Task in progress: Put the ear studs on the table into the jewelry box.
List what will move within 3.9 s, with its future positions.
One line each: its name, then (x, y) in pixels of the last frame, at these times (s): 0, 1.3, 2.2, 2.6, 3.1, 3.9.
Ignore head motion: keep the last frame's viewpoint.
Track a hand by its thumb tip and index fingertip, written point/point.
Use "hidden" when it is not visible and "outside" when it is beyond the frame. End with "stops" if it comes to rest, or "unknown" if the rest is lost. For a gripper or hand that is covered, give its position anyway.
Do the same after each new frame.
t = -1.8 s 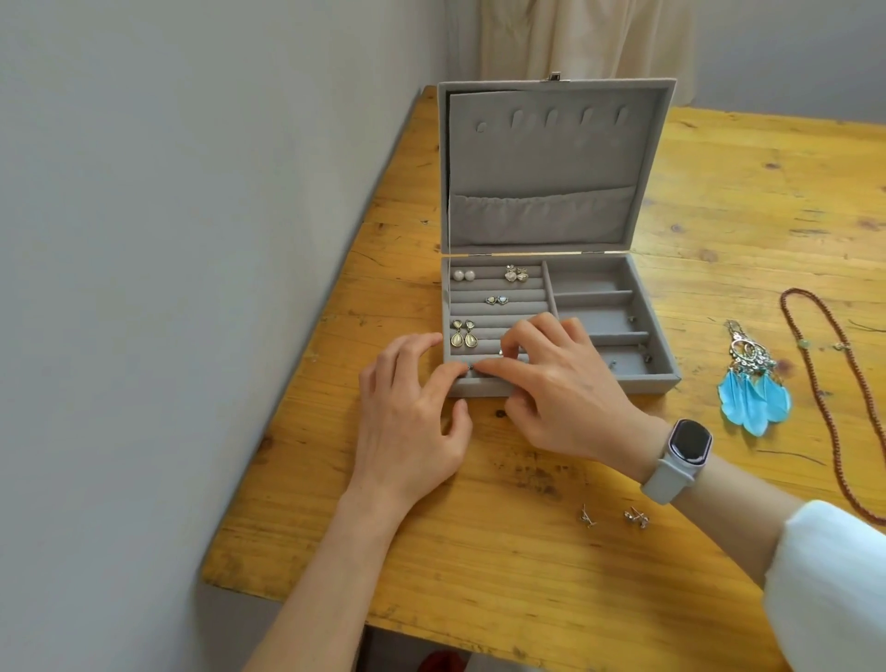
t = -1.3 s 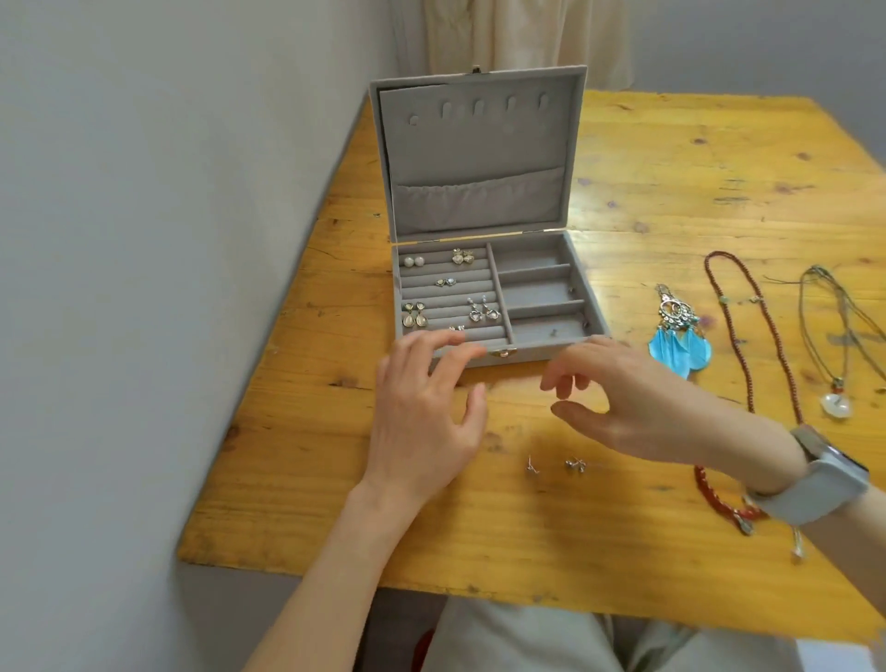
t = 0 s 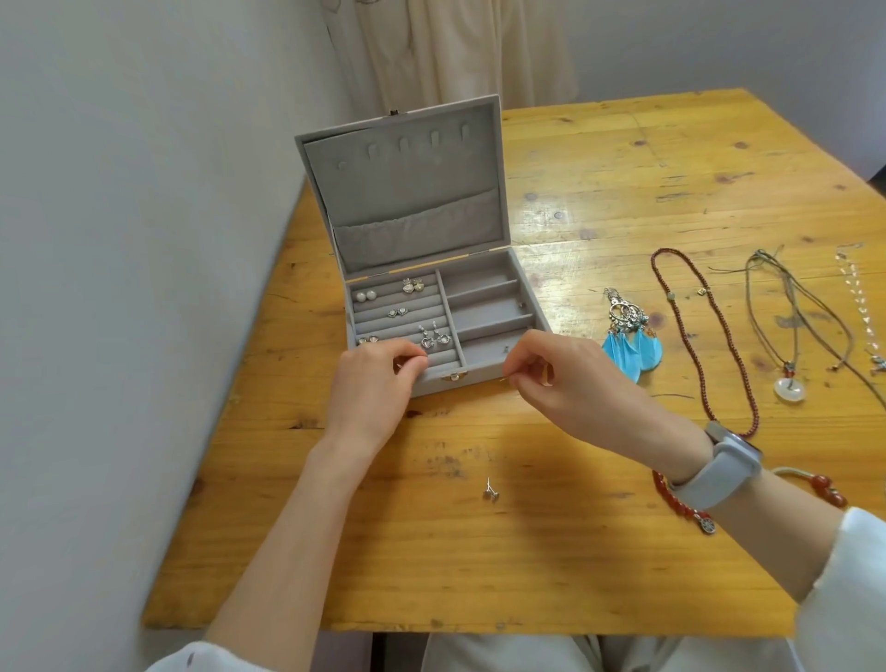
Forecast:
small silver ear studs: (507, 380) (439, 351) (438, 363) stops
left hand: (424, 351)/(429, 350) (425, 380)/(428, 363) (426, 382)/(427, 368) (432, 383)/(430, 367) (433, 385)/(428, 368) (548, 301)/(532, 263)
right hand: (513, 371)/(500, 373) (445, 349)/(435, 348) (467, 346)/(442, 348) (474, 362)/(452, 361) (469, 368)/(446, 362) (623, 283)/(622, 282)

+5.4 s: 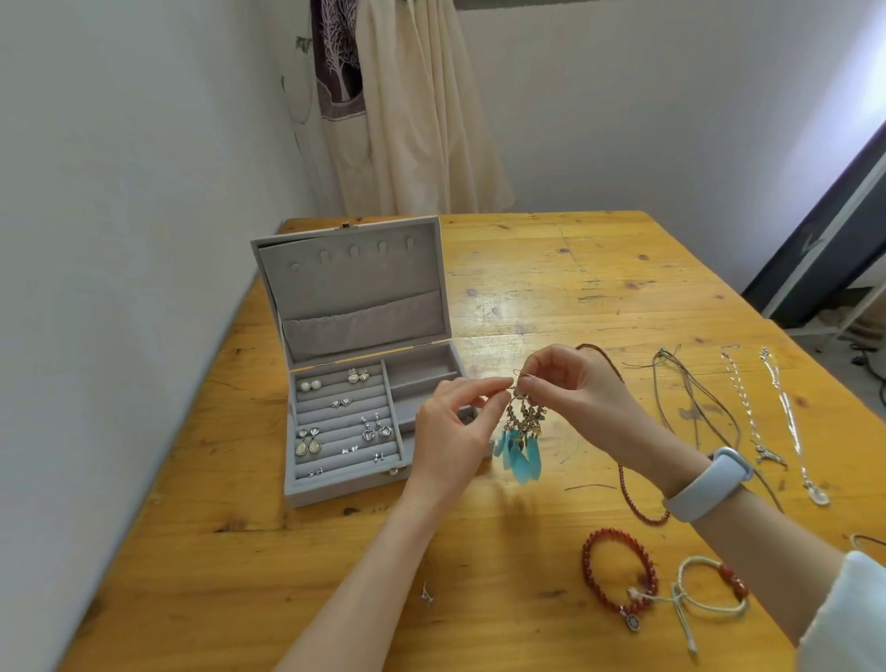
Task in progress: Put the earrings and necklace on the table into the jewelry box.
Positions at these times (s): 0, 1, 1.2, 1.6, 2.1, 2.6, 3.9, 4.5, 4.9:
blue feather earring: (530, 432) (323, 267) (320, 270) (318, 283) (300, 293) (292, 282) (302, 289) (279, 295) (279, 295)
blue feather earring: (512, 435) (225, 310) (254, 372) (311, 379) (306, 380) (310, 381) (315, 379) (265, 363) (278, 351)
left hand: (509, 396)/(515, 378) (226, 262)/(235, 266) (269, 300)/(274, 308) (299, 376)/(307, 353) (307, 368)/(307, 360) (310, 370)/(311, 359) (307, 368)/(311, 359) (276, 332)/(278, 318) (279, 307)/(269, 302)
right hand: (516, 383)/(516, 383) (346, 220)/(340, 221) (336, 227)/(333, 228) (332, 249)/(325, 254) (307, 255)/(303, 256) (307, 259)/(305, 257) (303, 278)/(303, 272) (320, 305)/(302, 300) (291, 327)/(284, 319)

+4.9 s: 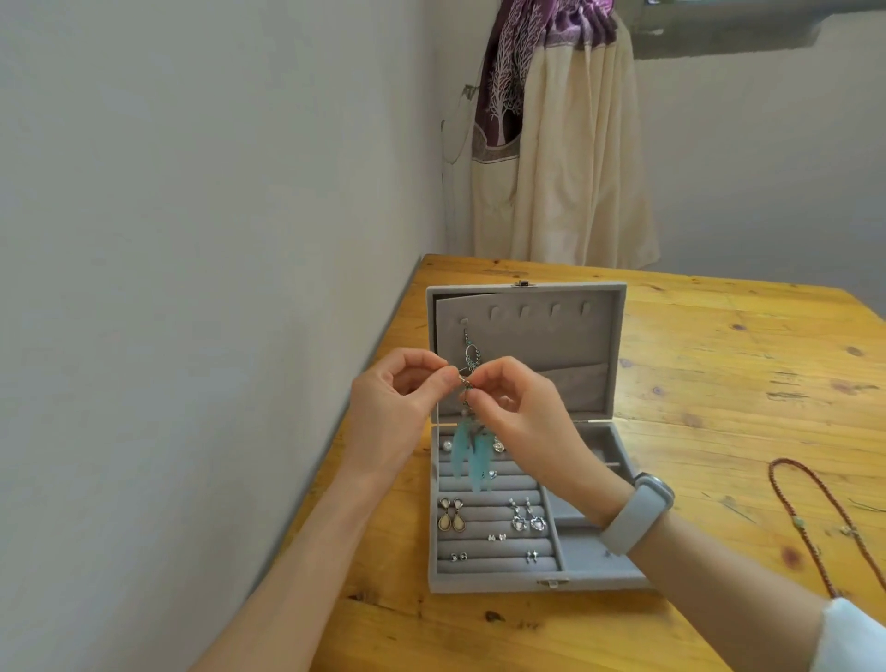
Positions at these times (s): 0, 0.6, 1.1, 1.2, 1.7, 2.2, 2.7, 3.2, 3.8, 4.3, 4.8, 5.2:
blue feather earring: (471, 432) (501, 393) (481, 381) (480, 382) (491, 364) (506, 366) (534, 366) (518, 359) (508, 353) (481, 362) (478, 362) (487, 362)
gray jewelry box: (525, 423) (525, 423) (520, 421) (521, 421) (519, 442) (530, 437) (525, 428) stops
left hand: (457, 369)/(451, 364) (448, 311)/(438, 291) (448, 310)/(444, 301) (448, 309)/(444, 300) (442, 331)/(438, 319) (458, 320)/(452, 306) (454, 313)/(447, 299) (462, 408)/(462, 386) (464, 404)/(462, 394) (459, 401)/(461, 396) (438, 376)/(446, 348) (443, 331)/(439, 302)
right hand: (463, 391)/(464, 385) (494, 351)/(492, 345) (475, 333)/(469, 320) (473, 331)/(465, 319) (496, 310)/(488, 307) (512, 318)/(501, 312) (546, 310)/(540, 308) (534, 307)/(528, 308) (521, 306)/(514, 303) (481, 313)/(474, 312) (489, 354)/(480, 317) (478, 362)/(482, 350)

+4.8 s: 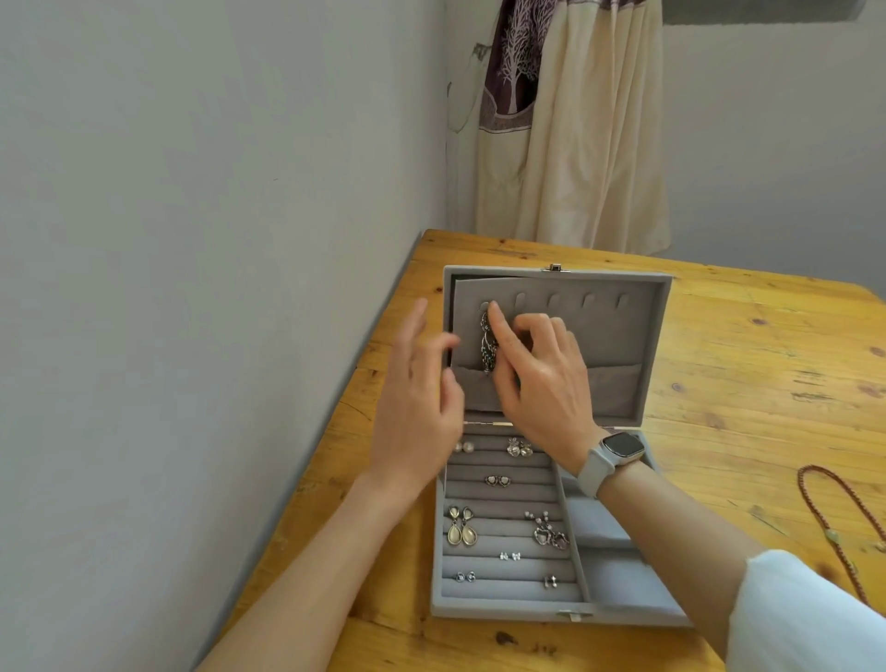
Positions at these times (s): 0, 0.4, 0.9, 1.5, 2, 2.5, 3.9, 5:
red bead necklace: (847, 533) (847, 533) (847, 533) (847, 533) (847, 533) outside (645, 301) (534, 341)
left hand: (448, 366)/(457, 334) (455, 314)/(450, 282) (450, 389)/(459, 366) (458, 382)/(460, 372) (740, 505)/(735, 455) (807, 573)/(777, 511) (549, 357)/(537, 326) (505, 428)/(510, 397)
right hand: (505, 343)/(496, 300) (493, 351)/(497, 337) (513, 377)/(500, 354) (531, 396)/(500, 380) (806, 464)/(783, 434) (855, 478)/(844, 478) (664, 208)/(663, 213) (524, 276)/(526, 284)

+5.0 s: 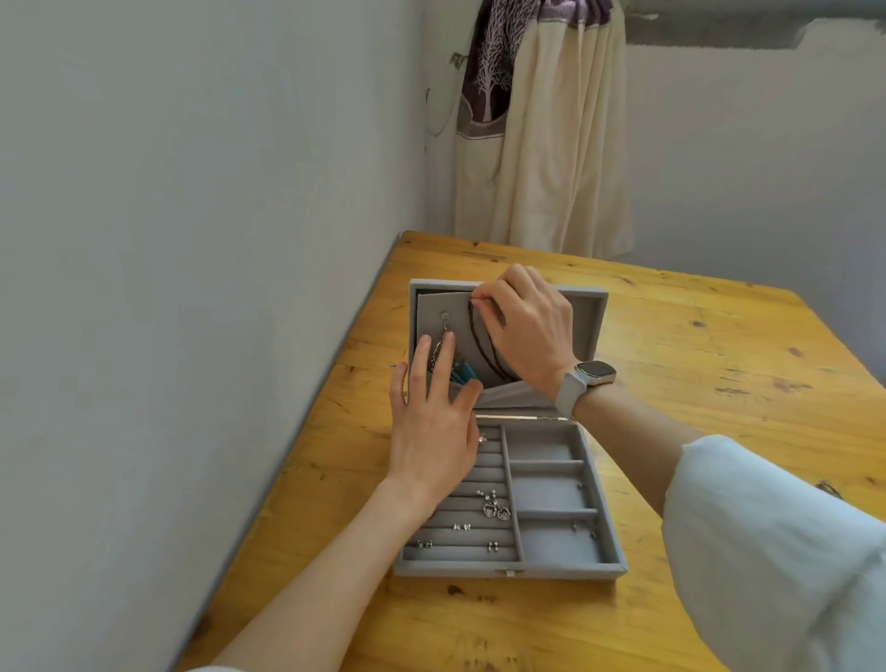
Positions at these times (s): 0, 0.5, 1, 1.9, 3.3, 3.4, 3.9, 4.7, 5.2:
red bead necklace: (485, 346) (483, 345) (480, 347) (475, 329) stops
cord necklace with white pendant: (828, 489) (828, 489) (828, 489) (820, 562) (580, 325) (553, 300) (534, 286) (553, 246) (526, 326)
left hand: (463, 419)/(469, 392) (461, 425)/(469, 394) (456, 421)/(467, 383) (771, 539)/(749, 484) (599, 363)/(599, 341) (573, 344)/(575, 328) (517, 319)/(503, 302) (504, 405)/(504, 390) (496, 412)/(494, 389)
right hand: (479, 290)/(481, 296) (500, 321)/(485, 303) (519, 388)/(494, 367) (856, 500)/(861, 480) (618, 226)/(622, 223) (590, 205)/(592, 200) (576, 227)/(572, 222) (596, 170)/(594, 164) (545, 270)/(544, 273)

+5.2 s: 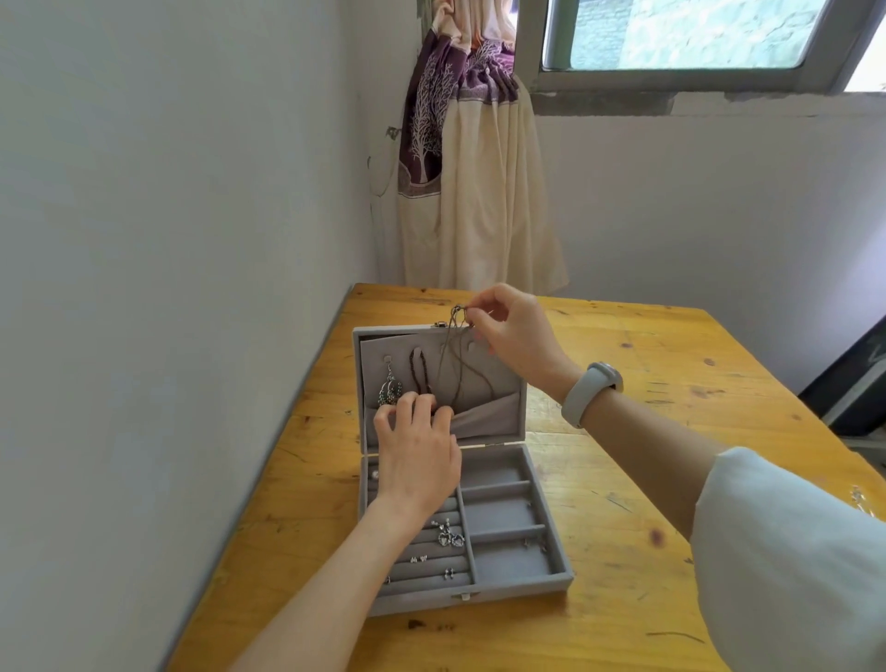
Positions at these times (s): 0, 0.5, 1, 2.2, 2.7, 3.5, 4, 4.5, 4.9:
cord necklace with white pendant: (460, 360) (454, 361) (465, 370) (487, 383) (457, 370) (445, 367) (443, 368) (443, 372) (452, 371)
left hand: (445, 444)/(441, 422) (435, 410)/(430, 390) (472, 386)/(439, 359) (462, 403)/(452, 416) (450, 397)/(438, 403) (426, 346)/(411, 324) (424, 354)/(414, 325) (423, 389)/(414, 332) (590, 467)/(588, 421)
right hand: (470, 310)/(468, 312) (471, 327)/(467, 325) (480, 362)/(478, 364) (511, 363)/(505, 359) (471, 347)/(465, 343) (456, 338)/(455, 340) (457, 341)/(457, 350) (475, 399)/(457, 379) (643, 455)/(622, 431)

